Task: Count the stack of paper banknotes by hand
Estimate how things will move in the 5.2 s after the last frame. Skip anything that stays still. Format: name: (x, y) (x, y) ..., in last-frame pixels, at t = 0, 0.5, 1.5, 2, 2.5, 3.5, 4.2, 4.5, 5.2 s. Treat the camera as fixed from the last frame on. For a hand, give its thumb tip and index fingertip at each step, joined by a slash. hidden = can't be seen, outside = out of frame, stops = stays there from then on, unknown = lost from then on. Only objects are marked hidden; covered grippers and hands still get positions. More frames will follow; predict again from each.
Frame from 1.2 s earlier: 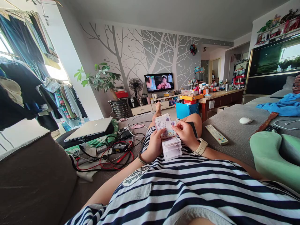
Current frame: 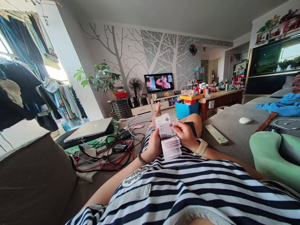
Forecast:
right hand: (172, 127)/(173, 131) (172, 127)/(173, 132) (172, 128)/(172, 131) (171, 129)/(171, 132) (173, 129)/(172, 138) (173, 126)/(177, 133) (172, 128)/(173, 132) stops

